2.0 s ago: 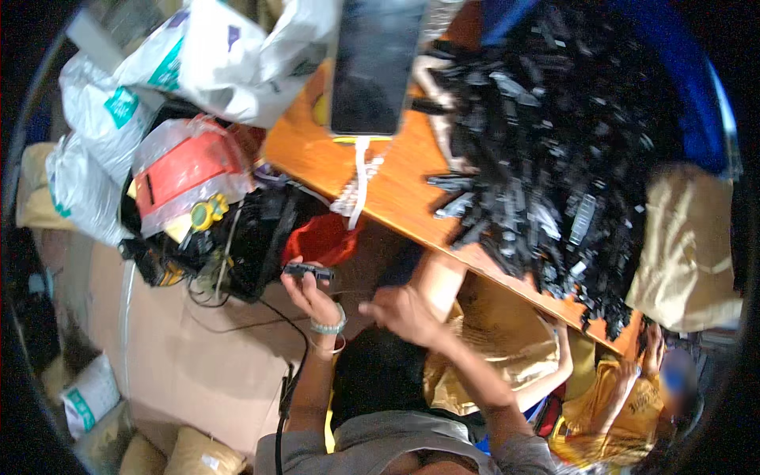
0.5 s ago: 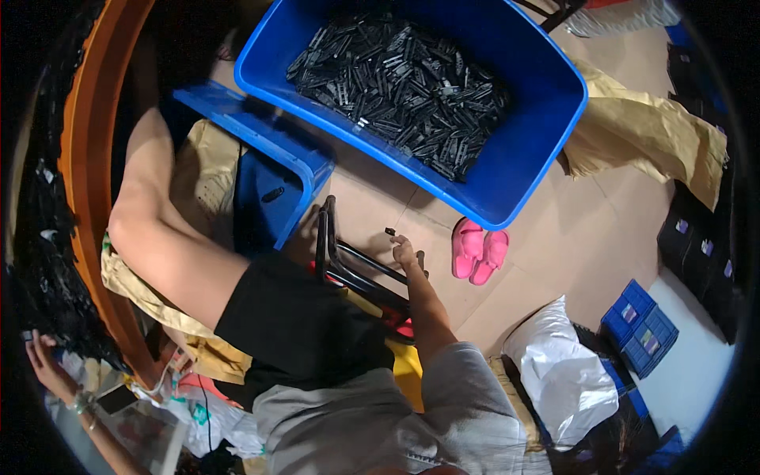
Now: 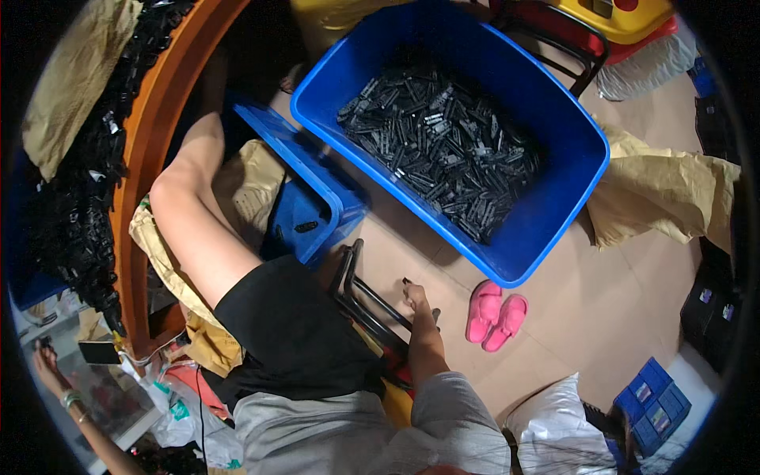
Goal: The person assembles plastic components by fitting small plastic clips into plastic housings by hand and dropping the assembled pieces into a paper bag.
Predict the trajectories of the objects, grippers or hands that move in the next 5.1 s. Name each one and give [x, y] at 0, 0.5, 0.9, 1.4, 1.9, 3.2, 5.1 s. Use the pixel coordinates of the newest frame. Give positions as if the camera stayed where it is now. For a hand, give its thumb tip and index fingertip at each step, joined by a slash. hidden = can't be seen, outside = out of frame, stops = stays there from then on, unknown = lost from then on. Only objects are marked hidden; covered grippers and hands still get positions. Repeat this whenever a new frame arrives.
black plastic housing: [44, 344] [93, 382] [139, 378] [151, 343] [171, 330] [159, 262] [143, 184]
small black plastic clip: [406, 281] [397, 228] [227, 227] [154, 329] [183, 336] [171, 271] [155, 177]
right hand: [401, 281]/[399, 279] [406, 232]/[399, 232] [234, 243]/[222, 237] [156, 336]/[148, 334] [161, 324]/[174, 327] [151, 256]/[159, 250] [150, 189]/[147, 164]

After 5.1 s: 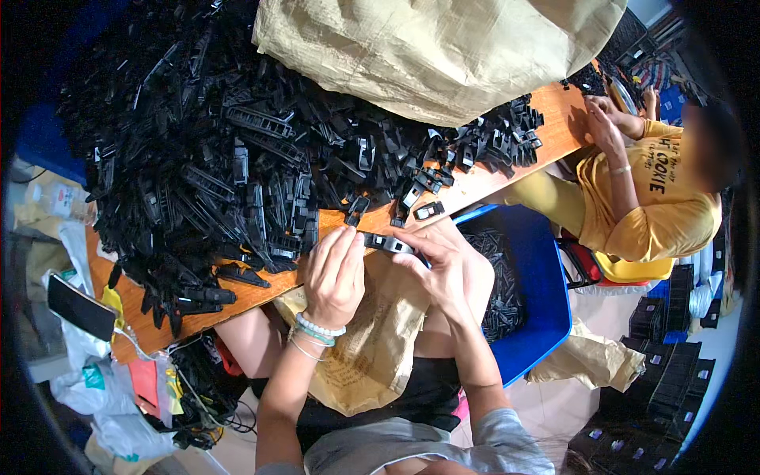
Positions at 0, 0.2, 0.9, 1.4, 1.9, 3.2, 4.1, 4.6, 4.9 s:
black plastic housing: [382, 242] [374, 242] [369, 251] hidden hidden hidden hidden hidden hidden
small black plastic clip: [399, 247] [392, 246] [379, 253] hidden hidden hidden hidden hidden hidden
black plastic housing: hidden hidden hidden [260, 218] [320, 269] hidden hidden hidden hidden
black plastic housing: hidden hidden hidden hidden [237, 276] hidden [301, 278] [308, 281] [325, 325]
small black plastic clip: [429, 210] [429, 210] [429, 210] [429, 210] [429, 210] [433, 203] [328, 271] [317, 279] hidden
left hand: [356, 250]/[358, 233] [350, 252]/[353, 234] [346, 262]/[351, 249] [262, 236]/[247, 229] [302, 284]/[290, 273] [249, 301]/[246, 288] [287, 302]/[279, 285] [298, 295]/[290, 274] [288, 284]/[275, 267]
right hand: [395, 257]/[397, 229] [391, 260]/[393, 234] [380, 265]/[386, 240] [356, 225]/[366, 209] [360, 231]/[374, 201] [440, 218]/[439, 196] [341, 281]/[338, 259] [330, 289]/[322, 269] [385, 246]/[402, 231]

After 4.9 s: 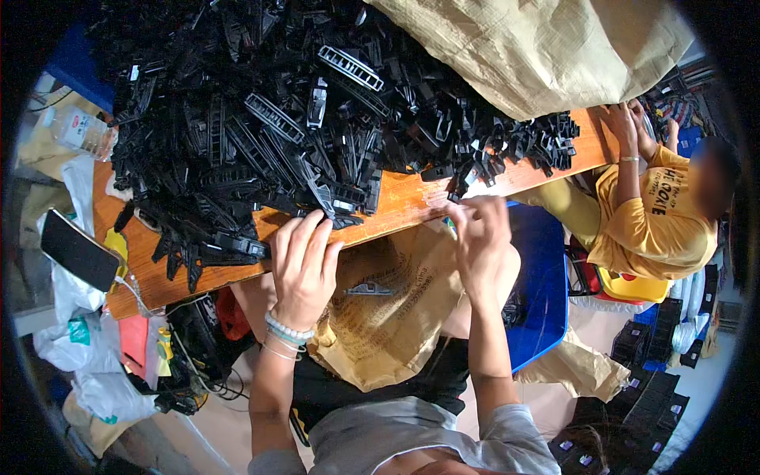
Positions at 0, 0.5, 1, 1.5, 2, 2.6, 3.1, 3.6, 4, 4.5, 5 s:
black plastic housing: [289, 208] [344, 243] [364, 233] [362, 234] [370, 263] hidden hidden hidden hidden hidden hidden
small black plastic clip: [457, 191] [449, 203] [389, 228] [379, 229] hidden hidden hidden hidden hidden hidden hidden
black plastic housing: [319, 192] [319, 192] [319, 192] [319, 192] [319, 192] [311, 200] [369, 232] [373, 233] [382, 232] hidden hidden
small black plastic clip: hidden hidden [470, 180] [470, 180] [470, 180] [472, 184] [444, 195] [390, 231] [401, 232] hidden hidden
black plastic housing: [372, 192] [372, 192] [372, 192] [372, 192] [372, 192] [372, 192] [372, 192] [372, 192] [372, 192] [372, 192] [404, 190]
small black plastic clip: hidden hidden hidden hidden hidden hidden hidden [463, 178] [463, 178] [463, 178] [479, 191]
left hand: [335, 242]/[328, 222] [339, 247]/[332, 232] [343, 247]/[340, 227] [341, 245]/[342, 224] [354, 248]/[325, 219] [303, 225]/[299, 211] [356, 244]/[351, 229] [360, 240]/[360, 223] [359, 240]/[361, 223] [382, 224]/[370, 211] [393, 213]/[403, 192]
right hand: [438, 218]/[456, 206] [444, 213]/[457, 187] [399, 236]/[402, 215] [391, 240]/[383, 217] [403, 260]/[404, 243] [464, 189]/[483, 173] [443, 208]/[451, 189] [396, 242]/[393, 221] [407, 245]/[404, 223] [454, 187]/[469, 181] [481, 196]/[478, 180]

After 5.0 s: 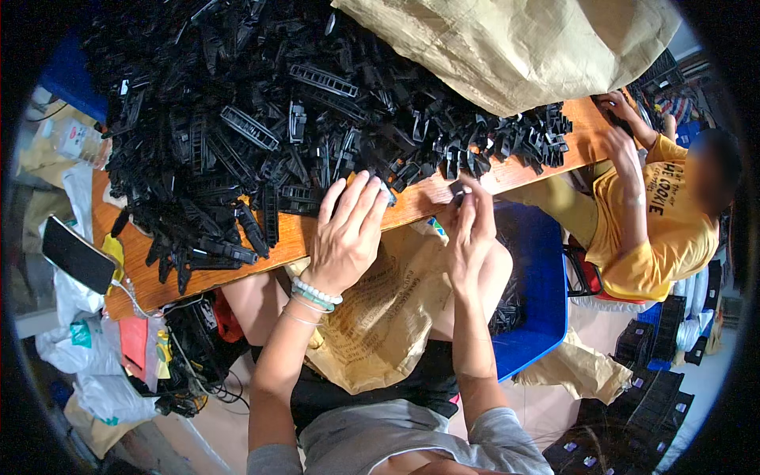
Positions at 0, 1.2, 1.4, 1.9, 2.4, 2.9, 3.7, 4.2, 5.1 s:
black plastic housing: [380, 192] [383, 253] hidden hidden hidden hidden hidden hidden hidden
black plastic housing: [302, 208] [302, 208] [308, 211] [335, 227] [332, 226] hidden hidden hidden hidden
small black plastic clip: hidden hidden [416, 178] [382, 218] [353, 227] hidden hidden hidden hidden
black plastic housing: [306, 194] [306, 194] [306, 194] [306, 194] [306, 194] [320, 200] [331, 220] [335, 222] hidden
small black plastic clip: hidden hidden hidden hidden hidden hidden [382, 210] [359, 221] hidden
black plastic housing: [271, 214] [271, 214] [271, 214] [271, 214] [271, 214] [271, 214] [271, 214] [271, 214] [300, 218]
small black plastic clip: hidden hidden hidden [413, 175] [413, 175] [413, 175] [413, 175] [413, 175] [407, 201]
left hand: [371, 215]/[380, 194] [303, 234]/[308, 210] [310, 224]/[308, 201] [323, 236]/[329, 215] [316, 237]/[319, 216] [319, 216]/[319, 195] [323, 229]/[321, 215] [328, 232]/[328, 218] [312, 237]/[307, 223]
right hand: [462, 195]/[459, 179] [396, 262]/[398, 237] [414, 187]/[415, 170] [388, 216]/[381, 203] [356, 238]/[355, 215] [394, 211]/[393, 202] [388, 223]/[390, 201] [366, 238]/[362, 215] [393, 202]/[403, 184]

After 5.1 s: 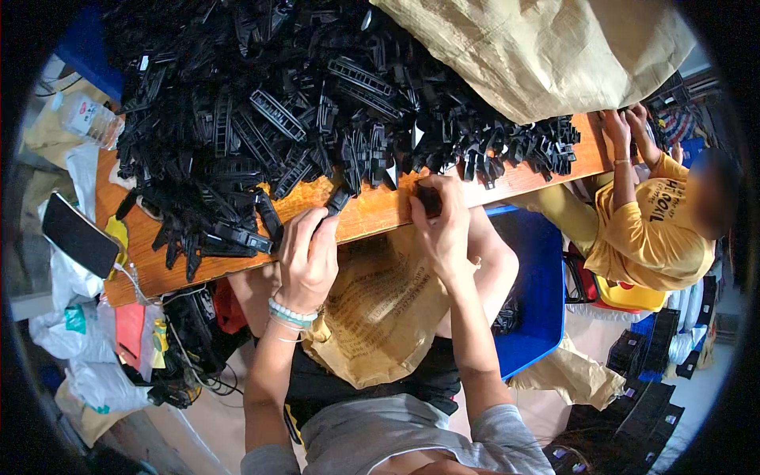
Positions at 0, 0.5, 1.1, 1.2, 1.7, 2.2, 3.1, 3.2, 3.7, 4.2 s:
black plastic housing: [334, 205] [326, 219] [371, 219] [370, 219] [368, 257] hidden hidden hidden hidden hidden
small black plastic clip: [429, 198] [420, 194] [393, 217] [393, 219] [385, 255] hidden hidden hidden hidden hidden
black plastic housing: hidden [344, 190] [344, 190] [344, 190] [344, 190] [359, 200] [381, 218] [380, 218] [384, 212] [381, 232]
small black plastic clip: hidden hidden hidden hidden hidden hidden [407, 191] [408, 194] [405, 217] [398, 237]
left hand: [331, 229]/[328, 214] [315, 234]/[311, 217] [350, 227]/[353, 211] [349, 225]/[348, 209] [342, 219]/[344, 200] [351, 214]/[351, 193] [363, 222]/[361, 204] [363, 221]/[361, 205] [361, 220]/[360, 206] [379, 235]/[371, 213]
right hand: [412, 199]/[423, 182] [419, 201]/[425, 181] [395, 230]/[397, 205] [395, 231]/[395, 209] [390, 268]/[387, 246] [431, 166]/[428, 148] [404, 200]/[415, 177] [405, 208]/[413, 184] [410, 234]/[413, 210] [403, 251]/[403, 222]

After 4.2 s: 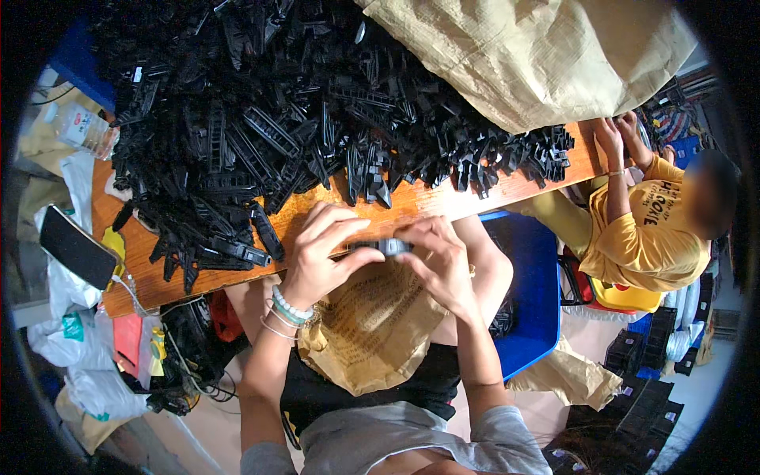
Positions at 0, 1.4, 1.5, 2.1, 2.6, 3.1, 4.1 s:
black plastic housing: hidden [371, 213] [373, 212] [381, 225] [365, 272] hidden hidden
small black plastic clip: hidden [399, 207] [399, 207] [398, 223] hidden hidden hidden
black plastic housing: hidden hidden hidden hidden hidden [375, 174] [340, 209]
small black plastic clip: hidden hidden hidden [382, 182] [382, 182] [396, 179] [384, 199]
left hand: [373, 245]/[365, 224] [362, 231]/[356, 214] [362, 230]/[357, 213] [359, 235]/[362, 220] [375, 221]/[361, 208] [382, 182]/[374, 171] [335, 224]/[316, 207]
right hand: [398, 260]/[398, 232] [405, 218]/[410, 200] [405, 217]/[410, 199] [401, 233]/[398, 211] [386, 250]/[384, 224] [388, 193]/[391, 182] [392, 205]/[397, 191]

